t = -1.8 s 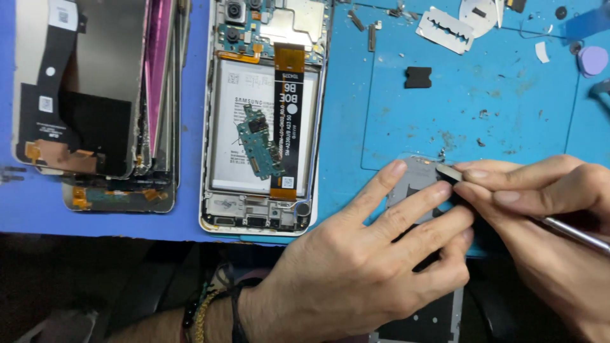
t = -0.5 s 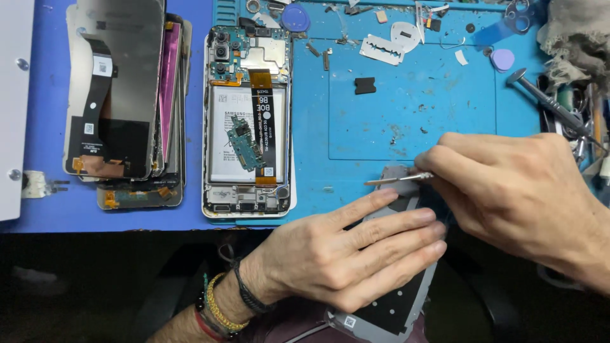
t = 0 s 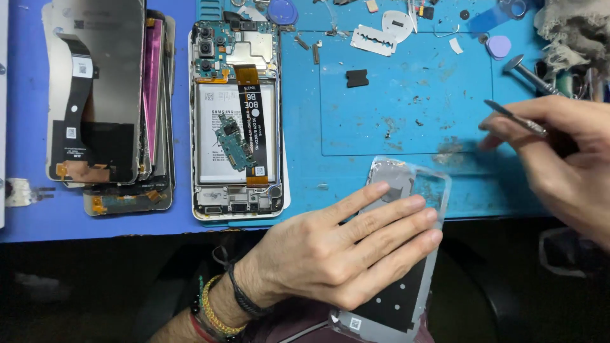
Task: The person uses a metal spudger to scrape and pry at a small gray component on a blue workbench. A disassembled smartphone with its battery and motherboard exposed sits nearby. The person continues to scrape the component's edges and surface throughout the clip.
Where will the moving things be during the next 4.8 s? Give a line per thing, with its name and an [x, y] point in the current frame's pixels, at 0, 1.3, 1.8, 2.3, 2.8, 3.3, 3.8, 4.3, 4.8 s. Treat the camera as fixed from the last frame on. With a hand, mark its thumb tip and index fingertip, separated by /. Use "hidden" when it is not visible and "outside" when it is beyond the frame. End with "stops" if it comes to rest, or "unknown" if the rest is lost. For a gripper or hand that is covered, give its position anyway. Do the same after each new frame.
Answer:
gray phone back cover with black pad: [393, 252] [401, 238] [393, 233] [390, 234] [389, 234] [392, 234] stops
metal spudger: [553, 136] [542, 146] [520, 179] [516, 194] [495, 196] [500, 200] [505, 200] stops
left hand: [404, 256]/[431, 231] [393, 232]/[414, 197] [391, 220]/[394, 207] stops
right hand: [495, 121]/[488, 117] [501, 151]/[543, 131] [486, 182]/[490, 167] [468, 187]/[486, 194] [460, 193]/[481, 183] [457, 191]/[465, 187] [459, 189]/[463, 186] [462, 189]/[464, 187] [456, 185]/[463, 194]

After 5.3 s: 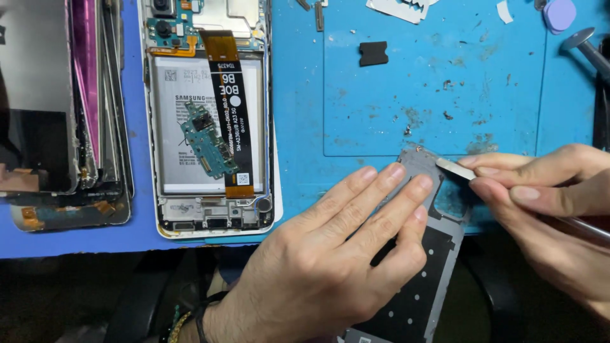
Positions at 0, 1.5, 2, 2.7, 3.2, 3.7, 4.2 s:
metal spudger: [543, 209] [534, 209] [533, 211] [522, 208] [526, 212] [531, 206] [530, 209]
right hand: [486, 185]/[490, 186] [478, 191]/[494, 195] [477, 189]/[490, 190] [468, 190]/[512, 199] [468, 191]/[510, 198] [472, 186]/[506, 198] [471, 184]/[490, 206]

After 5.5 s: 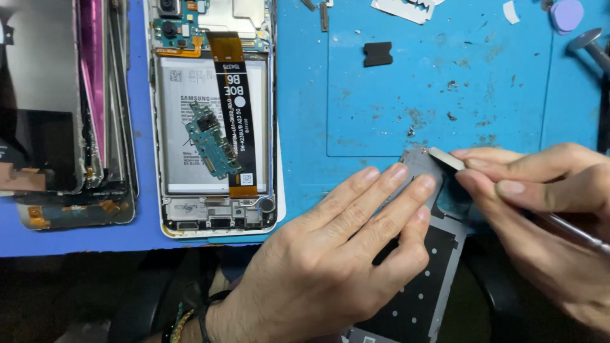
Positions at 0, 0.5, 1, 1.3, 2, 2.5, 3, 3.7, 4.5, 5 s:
right hand: [477, 183]/[498, 208] [477, 182]/[507, 196] [474, 183]/[496, 212] [475, 180]/[490, 203] [469, 188]/[506, 199] [469, 185]/[501, 198] [469, 181]/[508, 193] [478, 179]/[489, 187] [475, 180]/[484, 186] [470, 195]/[515, 198]

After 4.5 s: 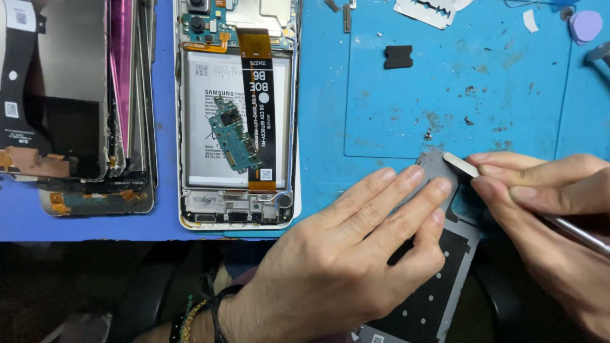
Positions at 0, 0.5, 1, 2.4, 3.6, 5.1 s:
gray phone back cover with black pad: [419, 253] [421, 257] [421, 257] [420, 257] [421, 259] [436, 252]
metal spudger: [543, 213] [542, 219] [541, 219] [530, 215] [529, 209] [553, 245]
left hand: [423, 242]/[431, 221] [425, 239]/[433, 223] [421, 238]/[428, 223] [421, 241]/[431, 224] [419, 245]/[432, 225] [428, 226]/[438, 212]
right hand: [486, 182]/[495, 188] [481, 196]/[528, 199] [477, 199]/[525, 204] [474, 188]/[519, 203] [469, 191]/[512, 193] [487, 202]/[533, 229]

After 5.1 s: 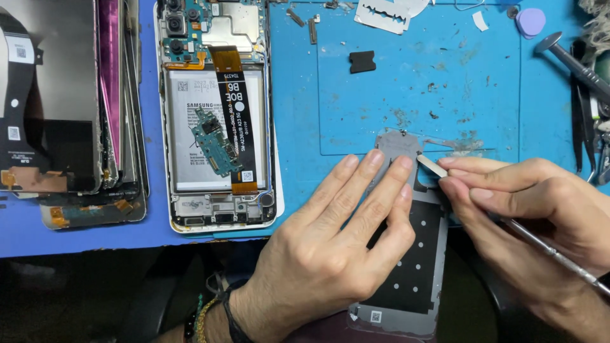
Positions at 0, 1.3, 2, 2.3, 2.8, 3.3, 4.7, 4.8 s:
metal spudger: [508, 222] [501, 232] [509, 231] [493, 234] stops
left hand: [394, 214]/[400, 200] [399, 206]/[394, 206] [395, 207]/[392, 207] [396, 209]/[391, 211] [393, 209]/[394, 204] stops
right hand: [450, 189]/[490, 210] [454, 201]/[451, 200] [459, 197]/[454, 195] [447, 201]/[433, 192] [453, 192]/[460, 211] [442, 195]/[453, 206] [446, 190]/[464, 206] [448, 188]/[473, 221]

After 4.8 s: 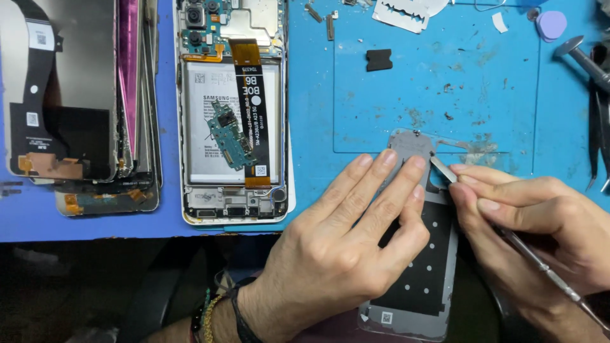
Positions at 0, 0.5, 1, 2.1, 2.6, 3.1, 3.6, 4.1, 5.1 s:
gray phone back cover with black pad: [413, 235] [413, 236] [412, 237] [418, 243] [416, 245] [416, 247] [415, 246] [416, 242] [426, 263]
metal spudger: [512, 237] [511, 237] [512, 240] [580, 219] [483, 203] [460, 198] [557, 144] outside [494, 198]
left hand: [408, 213]/[410, 205] [405, 214]/[411, 204] [406, 216]/[410, 207] [408, 218]/[410, 213] [406, 230]/[398, 225] [404, 227]/[397, 224] [404, 220]/[403, 219] [406, 216]/[408, 210] [416, 242]/[424, 229]
right hand: [464, 192]/[488, 226] [458, 200]/[453, 195] [461, 202]/[469, 205] outside/[579, 191] [484, 185]/[450, 145] [479, 163]/[465, 152] [525, 148]/[520, 131] [537, 174]/[548, 179] [468, 203]/[464, 179]

